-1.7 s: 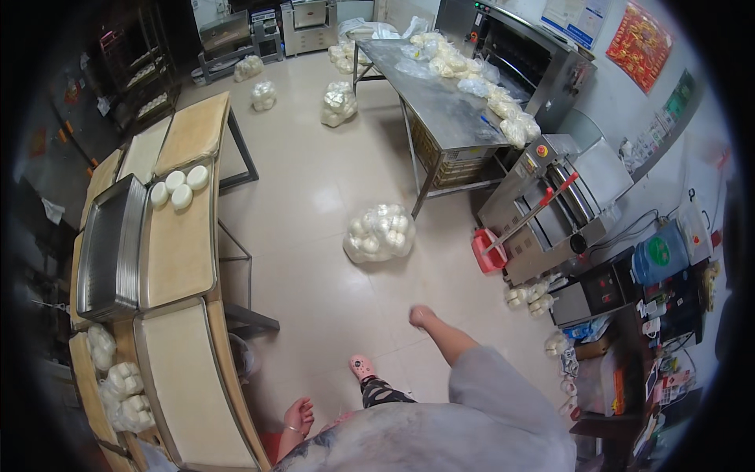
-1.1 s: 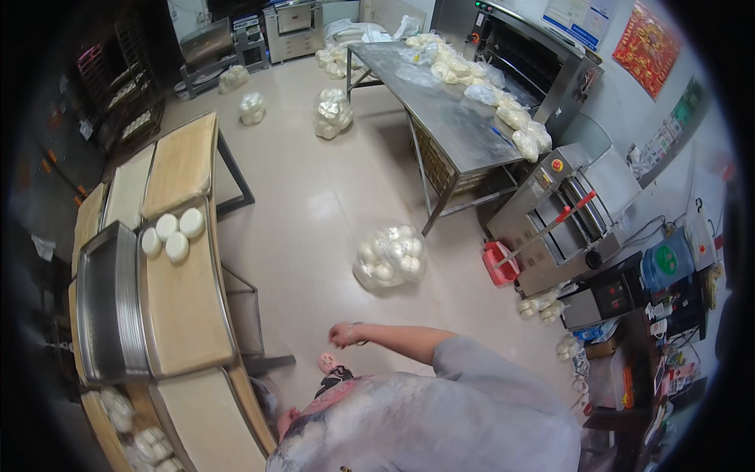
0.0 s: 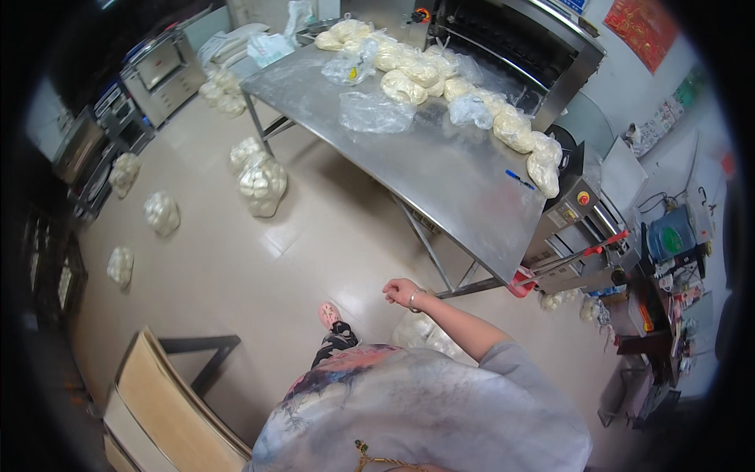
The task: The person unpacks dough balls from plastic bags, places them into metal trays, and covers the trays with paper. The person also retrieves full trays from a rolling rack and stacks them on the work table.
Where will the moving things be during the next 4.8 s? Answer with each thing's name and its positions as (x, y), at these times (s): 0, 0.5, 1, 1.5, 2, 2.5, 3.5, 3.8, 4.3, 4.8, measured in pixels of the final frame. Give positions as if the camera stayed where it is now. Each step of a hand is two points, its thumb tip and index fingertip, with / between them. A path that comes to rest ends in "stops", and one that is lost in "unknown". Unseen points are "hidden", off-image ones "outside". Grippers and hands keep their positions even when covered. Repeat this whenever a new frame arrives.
clear plastic bag with handles: (478, 77) (478, 77) (478, 77) (470, 63) (434, 70) (387, 58) (385, 99) (380, 94) (378, 95) (364, 101)
crumpled clear plastic bag: (486, 80) (486, 80) (486, 80) (475, 64) (435, 78) (476, 121) (435, 126) stops
left hand: (291, 395)/(288, 397) (274, 169)/(277, 172) (366, 102)/(368, 99) (363, 93)/(364, 93) (415, 61)/(413, 62) (380, 37)/(381, 40) (361, 70)/(363, 71) (347, 66)/(350, 65) (353, 67)/(356, 68) (353, 68)/(358, 71)
right hand: (390, 291)/(385, 293) (404, 190)/(398, 190) (455, 78)/(467, 73) (469, 51)/(468, 51) (440, 50)/(436, 50) (498, 97)/(493, 93) (419, 92)/(419, 95) (426, 91)/(425, 90) (408, 96)/(406, 95) (392, 90)/(390, 93)

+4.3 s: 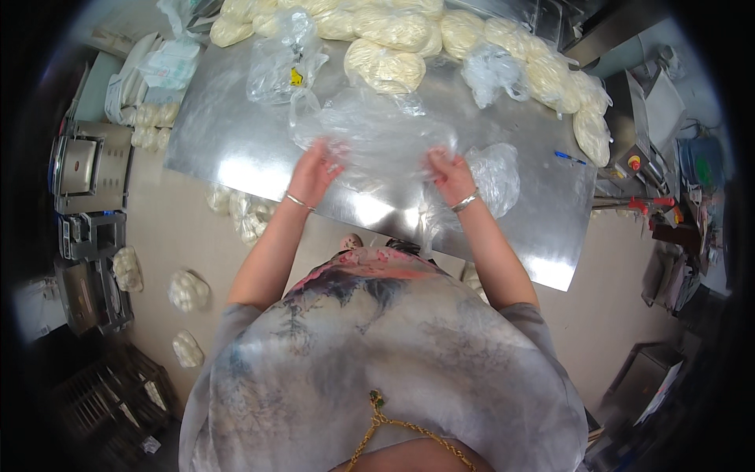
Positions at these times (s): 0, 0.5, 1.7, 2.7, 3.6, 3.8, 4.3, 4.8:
clear plastic bag with handles: (375, 139) (362, 162) (365, 149) (344, 226) (337, 200) (360, 180) (357, 172) (363, 177)
left hand: (325, 147)/(330, 144) (329, 157)/(338, 152) (298, 162)/(310, 166) (328, 212)/(329, 171) (313, 172)/(316, 181) (291, 154)/(292, 169) (251, 167)/(287, 147) (286, 182)/(295, 152)
right hand: (435, 158)/(430, 153) (405, 152)/(402, 153) (430, 175)/(431, 173) (333, 214)/(336, 210) (384, 228)/(386, 232) (408, 150)/(404, 154) (432, 135)/(422, 144) (434, 154)/(417, 155)

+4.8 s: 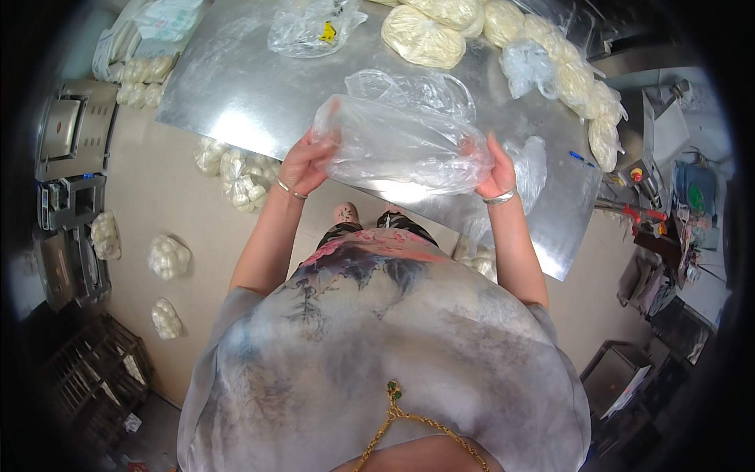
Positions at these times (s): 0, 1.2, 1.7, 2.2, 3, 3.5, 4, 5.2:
clear plastic bag with handles: (413, 92) (413, 92) (413, 92) (413, 92) (413, 92) (413, 92) (413, 92) (441, 122)
clear plastic bag with handles: (399, 147) (408, 120) (397, 113) (410, 111) (385, 104) (394, 107) (369, 100) (321, 88)
crumpled clear plastic bag: (521, 177) (521, 177) (521, 177) (521, 177) (521, 177) (521, 177) (520, 168) (391, 95)
left hand: (328, 143)/(336, 111) (300, 92)/(292, 84) (374, 148)/(359, 133) (389, 150)/(392, 145) (362, 158)/(388, 136) (318, 137)/(314, 123) (301, 80)/(301, 78) (228, 124)/(244, 107)
right hand: (488, 138)/(469, 135) (474, 107)/(469, 107) (459, 126)/(456, 128) (408, 160)/(415, 158) (412, 135)/(406, 131) (441, 141)/(444, 152) (511, 151)/(518, 155) (457, 149)/(462, 149)

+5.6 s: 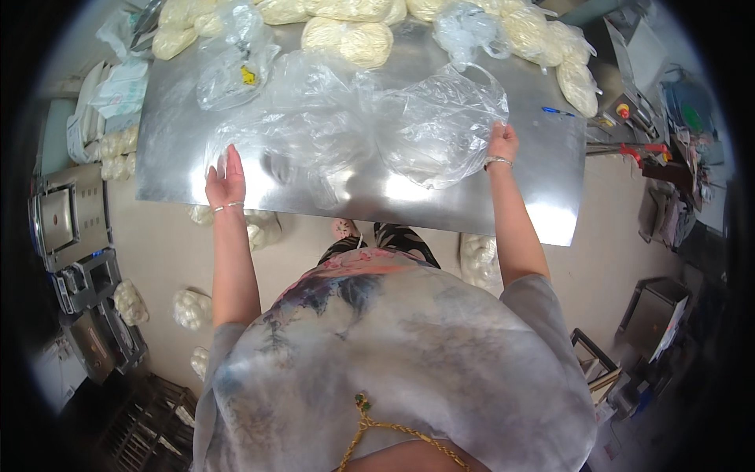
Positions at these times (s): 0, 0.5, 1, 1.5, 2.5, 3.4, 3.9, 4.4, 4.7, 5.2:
clear plastic bag with handles: (441, 126) (500, 135) (475, 121) (463, 121) (476, 145) (505, 151) (430, 154) (427, 185) (365, 213) (292, 240)
left hand: (212, 168)/(223, 156) (397, 160)/(392, 136) (403, 144)/(409, 153) (366, 114)/(364, 122) (412, 125)/(420, 117) (468, 221)/(484, 210) (392, 109)/(395, 100) (388, 167)/(392, 154) (322, 205)/(333, 196) (247, 268)/(260, 256)
right hand: (496, 124)/(492, 129) (536, 149)/(531, 143) (528, 148)/(529, 137) (510, 150)/(510, 151) (535, 150)/(524, 141) (504, 125)/(512, 119) (434, 190)/(437, 176) (464, 186)/(463, 171) (445, 171)/(451, 179) (339, 83)/(347, 75)

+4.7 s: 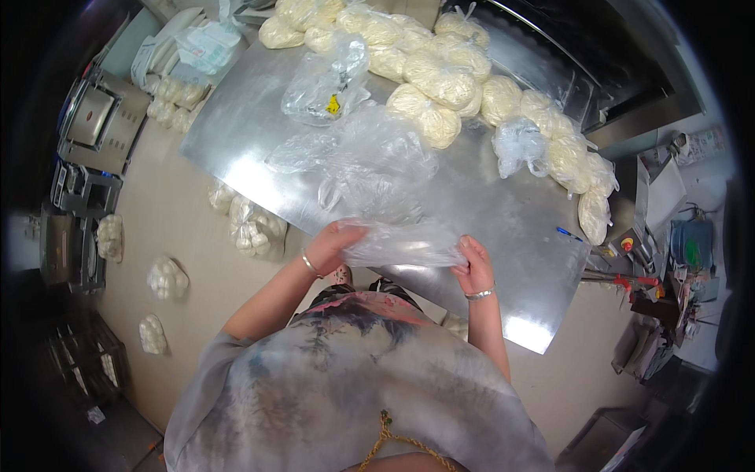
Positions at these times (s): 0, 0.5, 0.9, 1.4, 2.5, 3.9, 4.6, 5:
clear plastic bag with handles: (401, 245) (310, 252) (322, 249) (326, 246) (424, 308) outside outside outside
clear plastic bag with handles: (336, 175) (336, 175) (336, 175) (336, 175) (389, 365) outside outside outside
crumpled clear plastic bag: (383, 156) (373, 153) (500, 102) (519, 81) (519, 81) hidden hidden hidden
left hand: (359, 230)/(369, 228) (261, 257)/(276, 252) (272, 253)/(286, 248) (278, 246)/(291, 241) (405, 245)/(417, 260) outside outside outside
right hand: (463, 242)/(466, 250) (406, 142)/(414, 138) (547, 83)/(544, 84) (447, 129)/(453, 130) (412, 348)/(423, 340) outside outside outside

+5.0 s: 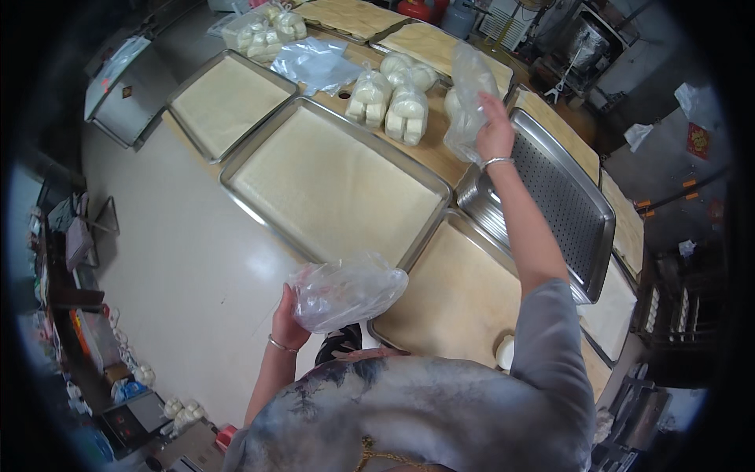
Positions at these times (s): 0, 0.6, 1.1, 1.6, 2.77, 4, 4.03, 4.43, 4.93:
clear plastic bag with handles: (348, 293) (348, 180) (441, 114) (444, 123) (476, 142) stops
clear plastic bag with handles: (470, 100) (434, 125) stops
round white bun: (537, 303) (537, 303) (537, 303) (537, 303) (537, 303) (537, 303) (537, 303) (539, 306) (477, 302)
round white bun: (539, 327) (539, 327) (539, 327) (539, 327) (539, 327) (529, 327) (528, 327) (526, 330) (492, 331)
round white bun: (521, 366) (521, 366) (521, 366) (521, 366) (533, 357) (570, 333) (570, 333) (570, 333) hidden
round white bun: (507, 352) (507, 352) (507, 352) (507, 352) (524, 334) (560, 322) (560, 322) (560, 322) hidden
left hand: (283, 283)/(310, 269) (305, 156)/(329, 161) (324, 142)/(349, 152) (332, 181)/(352, 197) (514, 334)/(515, 313) (522, 310)/(542, 292) (526, 310)/(548, 294) (540, 311)/(556, 304) (508, 283)/(490, 295)
right hand: (488, 123)/(477, 106) (391, 165)/(395, 143) (451, 122)/(451, 109) (436, 144)/(448, 137) (508, 367)/(538, 356) (535, 335)/(560, 327) (536, 337)/(562, 329) (539, 341)/(562, 329) (537, 326)/(515, 320)

